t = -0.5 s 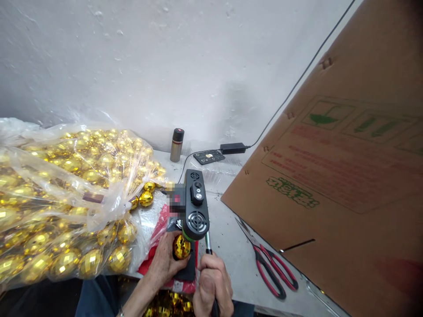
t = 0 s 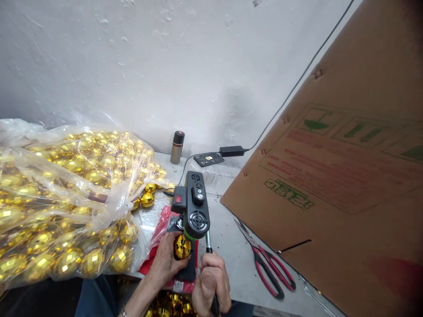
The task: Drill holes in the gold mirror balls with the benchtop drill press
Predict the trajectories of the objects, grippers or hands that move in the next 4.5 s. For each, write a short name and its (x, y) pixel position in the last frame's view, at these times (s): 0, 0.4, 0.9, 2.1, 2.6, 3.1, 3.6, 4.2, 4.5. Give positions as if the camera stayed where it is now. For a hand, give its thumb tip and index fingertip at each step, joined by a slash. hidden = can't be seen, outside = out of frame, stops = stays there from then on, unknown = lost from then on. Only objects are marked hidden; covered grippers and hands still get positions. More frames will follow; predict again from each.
gold mirror ball: (182, 247) (182, 248) (179, 257) hidden hidden hidden hidden hidden hidden
gold mirror ball: (147, 201) (147, 201) (147, 201) (161, 209) (175, 244) (179, 251) (183, 247) stops
drill press lever with black grip: (212, 282) (207, 278) (224, 274) (218, 277) (225, 269) (224, 274) (218, 279) (214, 280) (213, 281)
left hand: (185, 254)/(182, 237) (186, 254)/(182, 236) (182, 270)/(178, 243) (166, 205)/(163, 202) (179, 247)/(172, 230) (182, 257)/(179, 239) (185, 255)/(182, 239) stops
right hand: (211, 271)/(196, 280) (205, 271)/(191, 278) (215, 254)/(204, 271) (211, 260)/(201, 278) (215, 250)/(205, 269) (214, 255)/(205, 272) (212, 266)/(201, 283) (210, 271)/(197, 283) (210, 271)/(197, 282)

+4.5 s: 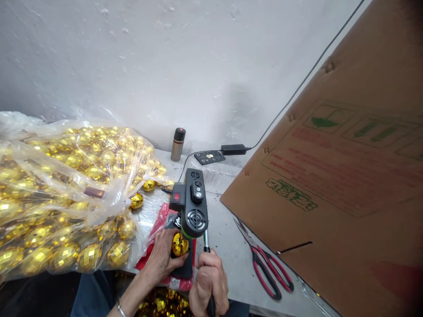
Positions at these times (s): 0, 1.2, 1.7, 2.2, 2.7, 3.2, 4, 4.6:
gold mirror ball: (136, 202) (136, 202) (148, 208) (161, 216) (176, 243) (179, 244) stops
drill press lever with black grip: (209, 280) (219, 275) (215, 276) (216, 275) (221, 273) (217, 278) (209, 279) (208, 279)
left hand: (182, 253)/(180, 238) (181, 261)/(179, 238) (143, 201)/(146, 195) (163, 212)/(160, 206) (178, 250)/(175, 231) (182, 251)/(182, 234) stops
right hand: (207, 271)/(193, 281) (209, 258)/(198, 271) (207, 258)/(198, 276) (210, 256)/(200, 275) (211, 253)/(202, 272) (209, 260)/(200, 278) (208, 270)/(192, 282) (205, 269)/(191, 278)

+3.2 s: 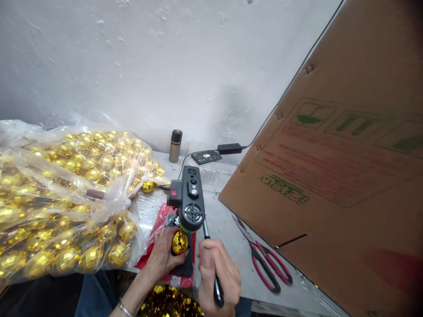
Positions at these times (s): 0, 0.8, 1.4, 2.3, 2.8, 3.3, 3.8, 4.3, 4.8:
gold mirror ball: (148, 187) (148, 187) (148, 187) (148, 187) (146, 185) (158, 193) (160, 208) (163, 233) (175, 239)
drill press lever with black grip: (213, 269) (207, 272) (206, 273) (216, 259) (213, 263) (210, 266) (216, 261) stops
left hand: (183, 250)/(182, 233) (182, 251)/(181, 235) (184, 251)/(180, 235) (182, 258)/(180, 236) (152, 192)/(153, 184) (160, 201)/(161, 191) (164, 203)/(166, 201) (169, 231)/(163, 221) (177, 245)/(172, 226)
right hand: (206, 253)/(197, 270) (206, 263)/(191, 276) (203, 263)/(191, 272) (207, 246)/(198, 262) unknown

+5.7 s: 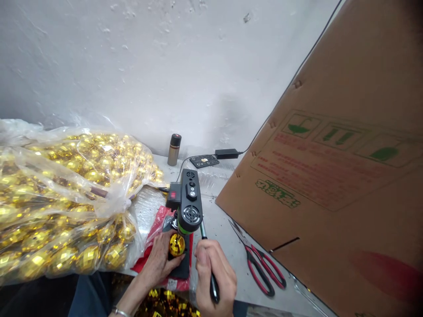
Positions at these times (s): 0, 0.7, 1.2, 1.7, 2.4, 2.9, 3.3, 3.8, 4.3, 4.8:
gold mirror ball: (176, 245) (176, 240) (175, 242) (172, 245) (169, 251) hidden hidden hidden hidden hidden
gold mirror ball: hidden hidden hidden (165, 200) (165, 200) (165, 212) (166, 224) (167, 239) (170, 243) (162, 247)
drill press lever with black grip: (210, 267) (204, 272) (203, 272) (203, 273) (213, 263) (207, 267) stops
right hand: (202, 253)/(192, 266) (200, 261)/(187, 275) (200, 263)/(187, 274) (200, 263)/(188, 272) (205, 248)/(195, 261) (202, 251)/(191, 272) (201, 253)/(192, 271) (204, 249)/(193, 262) (202, 252)/(191, 266) (202, 252)/(193, 270)

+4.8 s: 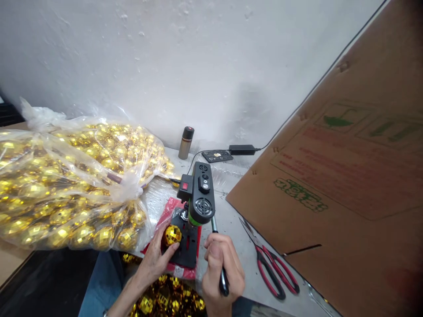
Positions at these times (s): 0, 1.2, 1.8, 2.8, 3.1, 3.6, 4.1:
gold mirror ball: (172, 235) (185, 234) (185, 235) (185, 233) (185, 233) (183, 235) (180, 237)
drill press lever with black grip: (220, 262) (223, 258) (223, 258) (214, 263) (214, 264) (214, 265) (202, 260)
left hand: (175, 242)/(171, 223) (188, 244)/(184, 224) (187, 245)/(185, 226) (187, 248)/(185, 227) stops
right hand: (214, 245)/(203, 261) (217, 240)/(206, 253) (217, 241)/(206, 256) (210, 256)/(196, 264) (210, 256)/(197, 263) (209, 255)/(198, 262) (203, 256)/(194, 264)

